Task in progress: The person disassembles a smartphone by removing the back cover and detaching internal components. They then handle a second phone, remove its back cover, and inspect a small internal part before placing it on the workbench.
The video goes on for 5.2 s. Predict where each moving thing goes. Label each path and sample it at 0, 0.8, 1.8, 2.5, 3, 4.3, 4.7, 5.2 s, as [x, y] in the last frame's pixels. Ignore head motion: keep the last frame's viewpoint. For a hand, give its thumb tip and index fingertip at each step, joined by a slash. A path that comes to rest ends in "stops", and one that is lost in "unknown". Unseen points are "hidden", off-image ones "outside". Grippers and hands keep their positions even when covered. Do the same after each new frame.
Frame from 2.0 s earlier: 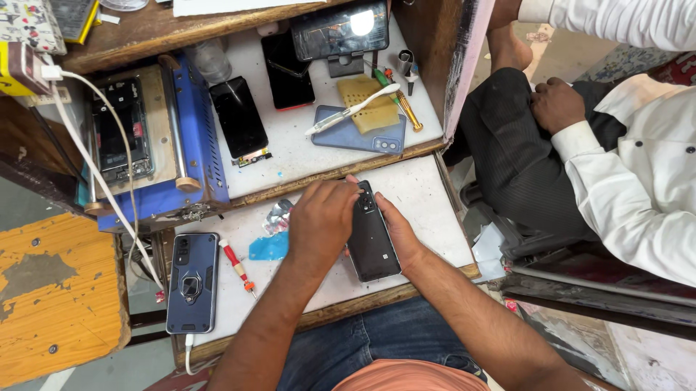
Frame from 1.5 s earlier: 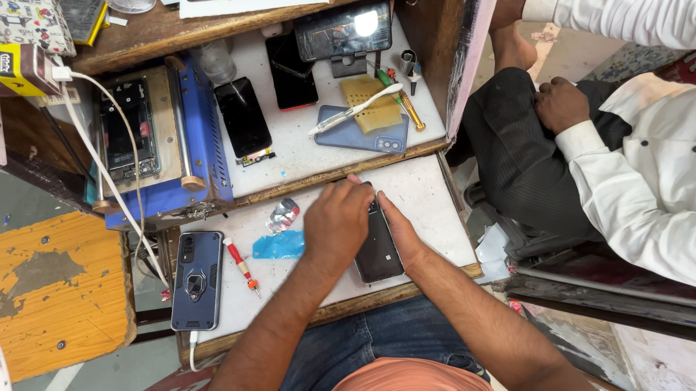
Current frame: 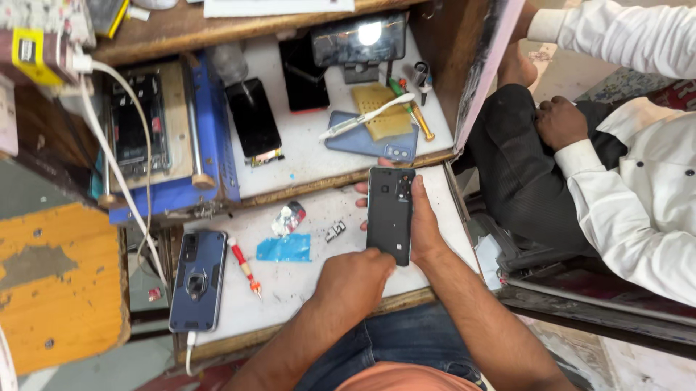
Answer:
black phone back cover: [389, 215] [401, 196] [381, 226] [278, 247] [281, 254] [281, 254] [281, 254] [268, 237]
opened smartphone with light blue frame: [139, 124] [139, 124] [139, 124] [139, 124] [139, 124] [142, 109] [149, 113] [138, 129]
black display panel with flex cable: [253, 118] [253, 118] [253, 118] [253, 118] [249, 102] [264, 109] stops
left hand: [375, 249]/[379, 247] [387, 262]/[394, 256] [385, 273]/[365, 228] [310, 279]/[269, 254] [287, 127]/[261, 108] [212, 132]/[160, 104] [178, 142]/[157, 123] [300, 256]/[279, 227]
right hand: [419, 172]/[376, 158] [447, 163]/[416, 138] [417, 195]/[397, 172] [378, 239]/[367, 225] [381, 237]/[371, 229] [381, 238]/[372, 231] stops

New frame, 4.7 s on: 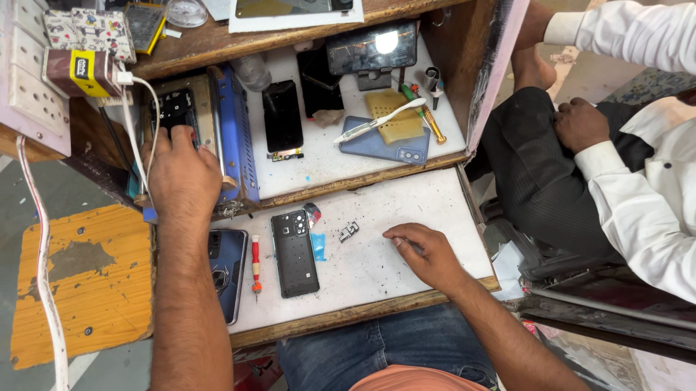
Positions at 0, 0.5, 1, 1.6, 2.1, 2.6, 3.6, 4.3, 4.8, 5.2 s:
black phone back cover: [295, 253] [285, 238] [280, 252] stops
opened smartphone with light blue frame: [179, 122] [170, 136] [170, 136] [170, 136] [170, 136] [170, 136] [192, 130] [385, 208] [395, 220] [395, 228]
thin black pry card with yellow logo: hidden hidden hidden hidden [232, 20] [200, 233] [244, 272] [391, 229] [392, 241] [347, 228]
left hand: [205, 148]/[186, 131] [317, 258]/[297, 229] [245, 63]/[228, 44] [280, 40]/[251, 11] [212, 16]/[220, 3] [188, 230]/[178, 225] [230, 277]/[227, 270] [382, 223]/[380, 216] [393, 240]/[393, 230] [348, 231]/[338, 226]
right hand: [394, 242]/[386, 235] [399, 243]/[390, 236] [395, 240]/[386, 232] [395, 242]/[385, 234] [393, 241]/[384, 235] [345, 231]/[335, 217] [221, 151]/[194, 135] [436, 223]/[445, 194] [418, 213]/[419, 179] [404, 205]/[396, 203]

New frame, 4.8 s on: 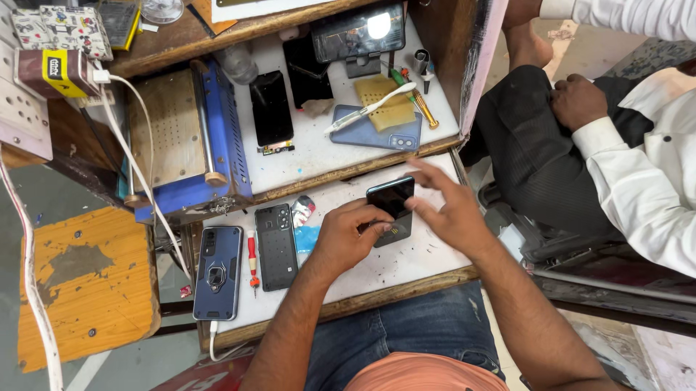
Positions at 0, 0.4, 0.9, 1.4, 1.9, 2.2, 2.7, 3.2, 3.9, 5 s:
opened smartphone with light blue frame: [390, 209] [391, 216] [389, 219] [389, 220] [393, 222] [393, 222] [394, 221] [392, 226] [389, 222] [393, 226]
thin black pry card with yellow logo: [389, 229] [343, 219] [358, 221] [359, 221] [362, 237] [363, 244] [364, 245] [360, 254] [363, 244] [363, 252]
left hand: [390, 228]/[389, 218] [343, 221]/[334, 218] [363, 219]/[360, 210] [366, 217]/[364, 209] [364, 237]/[367, 224] [363, 244]/[369, 230] [365, 244]/[371, 232] [367, 248]/[362, 242] [370, 242]/[366, 230] [369, 250]/[363, 244]
right hand: [414, 200]/[414, 166] [399, 193]/[392, 191] [404, 199]/[391, 200] [405, 200]/[392, 201] [374, 227]/[397, 206] [367, 237]/[394, 222] [370, 239]/[390, 225] stops

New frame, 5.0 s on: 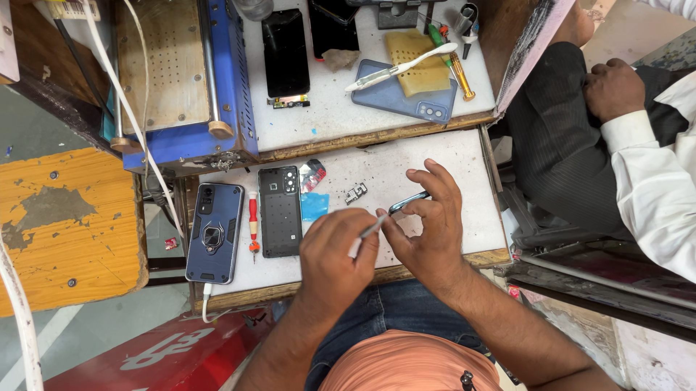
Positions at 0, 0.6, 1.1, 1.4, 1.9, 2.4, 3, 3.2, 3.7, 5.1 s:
opened smartphone with light blue frame: [408, 203] [409, 208] [414, 214] [412, 215] [415, 218] [414, 216] [414, 213] [412, 206] [404, 203] [407, 221]
thin black pry card with yellow logo: [373, 227] [389, 235] [388, 244] [388, 241] [391, 238] [389, 229] hidden hidden hidden [373, 217]
left hand: [378, 226]/[375, 219] [390, 237]/[386, 225] [389, 243]/[385, 236] [389, 240]/[387, 232] [393, 241]/[390, 232] [386, 238]/[385, 229] [387, 238]/[390, 227] [379, 233]/[387, 220] [378, 223]/[388, 209] [372, 218]/[370, 216]
right hand: [379, 213]/[404, 204] [384, 214]/[407, 208] [383, 226]/[415, 216] [395, 231]/[415, 216] [419, 237]/[421, 222] [439, 233]/[422, 222] [431, 234]/[417, 216] [413, 229]/[429, 202] [407, 227]/[419, 198] [426, 227]/[409, 205]

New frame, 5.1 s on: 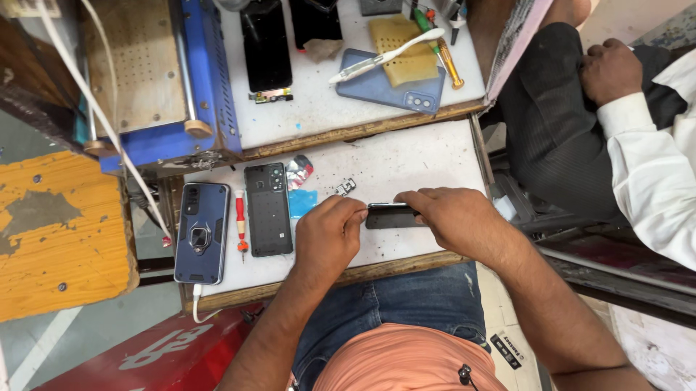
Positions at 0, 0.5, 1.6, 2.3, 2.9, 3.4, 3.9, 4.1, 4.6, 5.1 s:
opened smartphone with light blue frame: [400, 214] [397, 211] [402, 217] [400, 216] [397, 218] [400, 220] [418, 221] [415, 222] [403, 221] [402, 218]
thin black pry card with yellow logo: [365, 211] [364, 207] [352, 215] [348, 218] [350, 219] [350, 222] hidden hidden hidden hidden
left hand: [364, 212]/[362, 210] [365, 205]/[364, 202] [350, 217]/[349, 213] [347, 216]/[347, 211] [348, 222]/[346, 217] [347, 223]/[347, 217] [362, 235]/[364, 225] [359, 237]/[362, 228] [349, 224]/[354, 218] [357, 209]/[362, 206]
right hand: [420, 219]/[401, 197] [417, 216]/[396, 189] [426, 248]/[429, 210] [446, 237]/[459, 202] [397, 247]/[396, 214] [412, 238]/[416, 215] [402, 263]/[396, 231] [412, 259]/[406, 228] [423, 234]/[433, 203] [415, 232]/[435, 197]

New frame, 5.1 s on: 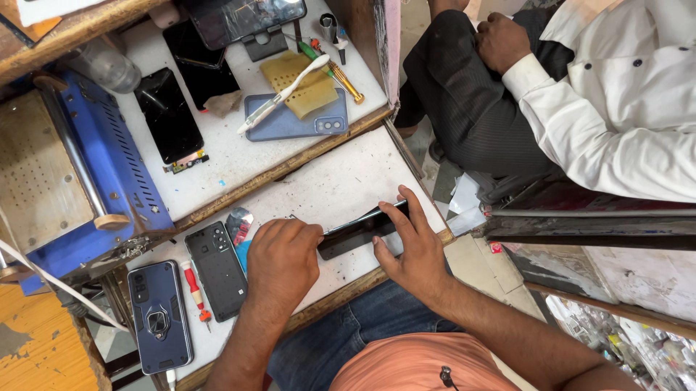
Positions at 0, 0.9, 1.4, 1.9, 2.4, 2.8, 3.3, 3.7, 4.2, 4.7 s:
opened smartphone with light blue frame: [362, 230] [361, 230] [363, 227] [369, 223] [378, 223] [387, 221] [351, 221] [345, 209] [340, 217] [339, 214]
thin black pry card with yellow logo: hidden hidden hidden hidden hidden hidden [300, 238] [302, 205] [193, 266] [210, 283]
left hand: [314, 238]/[317, 233] [323, 233]/[327, 226] [338, 225]/[340, 220] [355, 215]/[356, 211] [365, 210]/[365, 205] [377, 211]/[379, 205] [312, 238]/[307, 236] [313, 209]/[311, 207] [216, 261]/[184, 248] [311, 259]/[299, 246]
right hand: [379, 240]/[386, 201] [371, 245]/[381, 202] [371, 245]/[381, 200] [371, 245]/[381, 199] [371, 246]/[383, 199] [375, 247]/[393, 196] [364, 250]/[345, 203] [354, 231]/[321, 179] [360, 238]/[317, 199] [356, 236]/[316, 203]

